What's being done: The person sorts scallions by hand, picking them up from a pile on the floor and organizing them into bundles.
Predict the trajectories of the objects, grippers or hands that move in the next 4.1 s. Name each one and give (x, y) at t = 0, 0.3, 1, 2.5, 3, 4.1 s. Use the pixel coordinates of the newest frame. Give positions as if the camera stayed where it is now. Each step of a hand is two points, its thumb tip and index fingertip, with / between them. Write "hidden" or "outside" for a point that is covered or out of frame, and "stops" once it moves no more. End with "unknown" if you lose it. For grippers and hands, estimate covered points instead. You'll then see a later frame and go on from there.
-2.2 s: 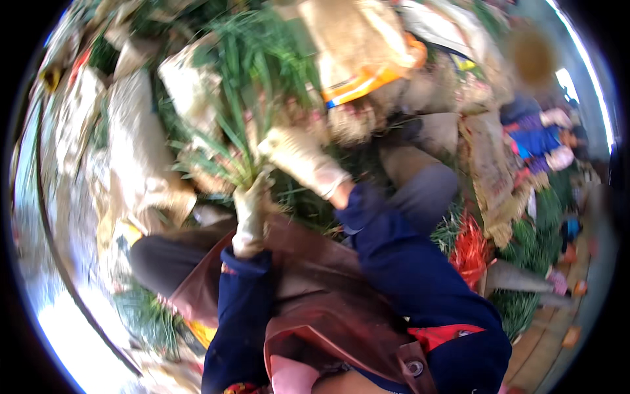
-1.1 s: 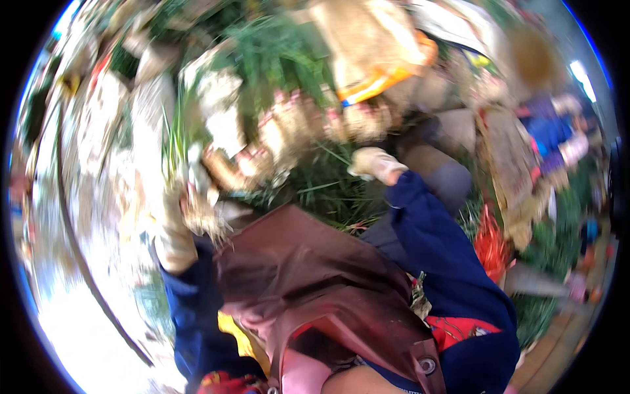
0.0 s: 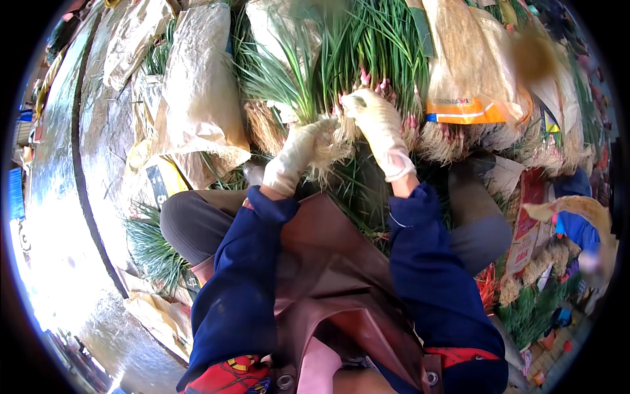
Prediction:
bunch of scallions: (303, 106) (298, 134) (290, 127) (286, 130) (288, 127) (302, 141)
left hand: (333, 119)/(334, 122) (315, 149)/(324, 151) (318, 132)/(323, 133) (317, 134)/(321, 137) (333, 154)/(335, 162) (328, 156)/(334, 159)
right hand: (348, 101)/(353, 102) (330, 117)/(327, 117) (336, 124)/(348, 129) (334, 138)/(344, 138) (331, 117)/(330, 119) (336, 128)/(342, 132)

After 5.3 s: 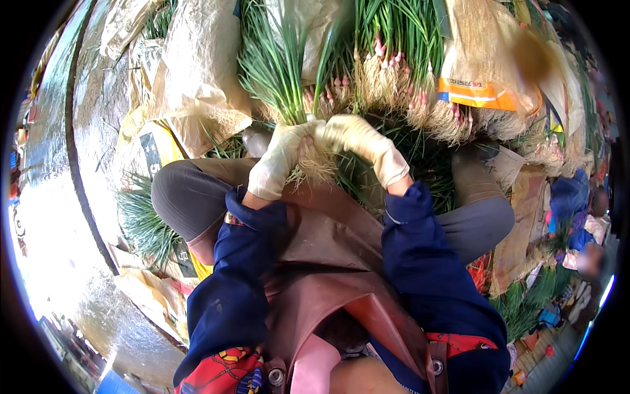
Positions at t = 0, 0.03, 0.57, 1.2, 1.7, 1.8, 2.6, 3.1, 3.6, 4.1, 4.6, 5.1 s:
bunch of scallions: (289, 106) (290, 104) (278, 100) (294, 85) (294, 90) (293, 89) (318, 95) (319, 96) (327, 100) (322, 102) (287, 87) (311, 87)
left hand: (319, 119)/(320, 122) (318, 118)/(321, 121) (303, 115)/(313, 110) (321, 101)/(327, 104) (321, 104)/(327, 96) (322, 104)/(329, 97) (353, 117)/(356, 120) (356, 122)/(357, 123) (357, 131)/(357, 132) (341, 126)/(365, 116) (303, 108)/(319, 80) (338, 105)/(346, 101)
right hand: (323, 124)/(322, 129) (326, 111)/(323, 121) (359, 135)/(372, 130) (332, 85)/(326, 87) (355, 117)/(363, 124) (364, 100)/(377, 109) (360, 87)/(359, 96) (376, 85)/(363, 92) (389, 84)/(392, 91) (368, 91)/(346, 91) (368, 108)/(379, 117) (374, 95)/(382, 101)

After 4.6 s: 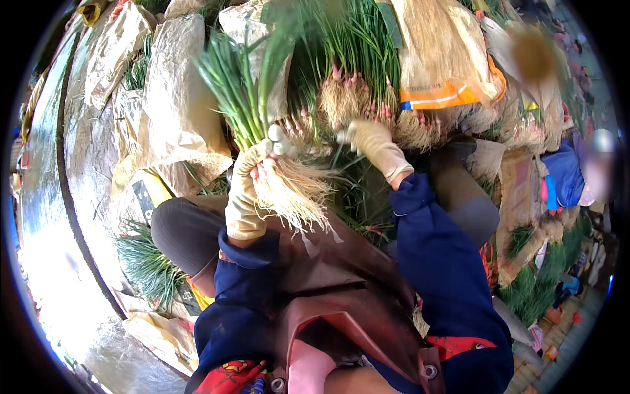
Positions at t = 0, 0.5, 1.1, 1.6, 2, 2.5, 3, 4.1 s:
bunch of scallions: (252, 128) (279, 123) (291, 130) (297, 135) (299, 136) (300, 136) (302, 136) (277, 121)
left hand: (266, 146)/(281, 116) (306, 135)/(314, 130) (322, 149)/(327, 149) (327, 159)/(329, 163) (332, 161)/(337, 163) (326, 165)/(331, 160) (327, 159)/(333, 160) (304, 137)/(318, 137)
right hand: (338, 133)/(350, 139) (339, 120)/(348, 124) (331, 121)/(342, 127) (343, 132)/(353, 140) (330, 123)/(333, 129) (346, 109)/(358, 114) (322, 125)/(327, 128) (308, 115)/(303, 116)

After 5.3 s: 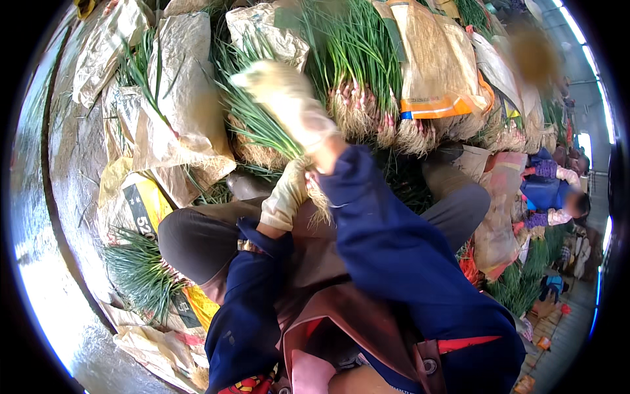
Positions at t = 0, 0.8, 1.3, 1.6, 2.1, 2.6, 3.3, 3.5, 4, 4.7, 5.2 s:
bunch of scallions: (278, 138) (296, 129) (289, 131) (294, 124) (304, 131) (304, 133) (304, 133) (303, 133) (303, 131) (301, 130) (308, 128)
left hand: (315, 158)/(320, 158) (323, 148)/(330, 147) (308, 157)/(315, 144) (324, 141)/(331, 135) (330, 153)/(337, 152) (327, 154)/(332, 152) (328, 151)/(332, 154) (327, 152)/(333, 147) (321, 148)/(326, 159) (317, 151)/(323, 161) (325, 148)/(334, 154)
right hand: (249, 77)/(255, 81) (332, 121)/(327, 132) (358, 133)/(359, 136) (355, 122)/(360, 122) (330, 125)/(330, 126) (366, 156)/(370, 158) (339, 135)/(333, 137) (366, 140)/(365, 144) (335, 125)/(329, 130) (336, 122)/(315, 116) (345, 128)/(326, 112)

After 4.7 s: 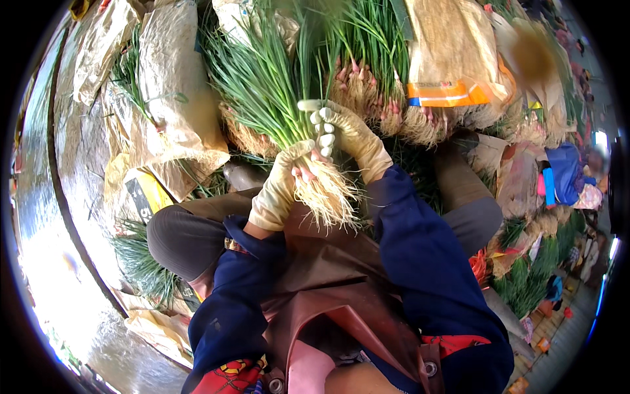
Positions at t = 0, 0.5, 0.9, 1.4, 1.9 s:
left hand: (306, 144)/(313, 154) (312, 141)/(323, 147) (316, 141)/(331, 141) (312, 142)/(326, 133) (320, 147)/(333, 145)
right hand: (323, 112)/(302, 105) (333, 120)/(314, 100) (331, 116)/(316, 119) (390, 77)/(399, 81) (327, 120)/(321, 127)

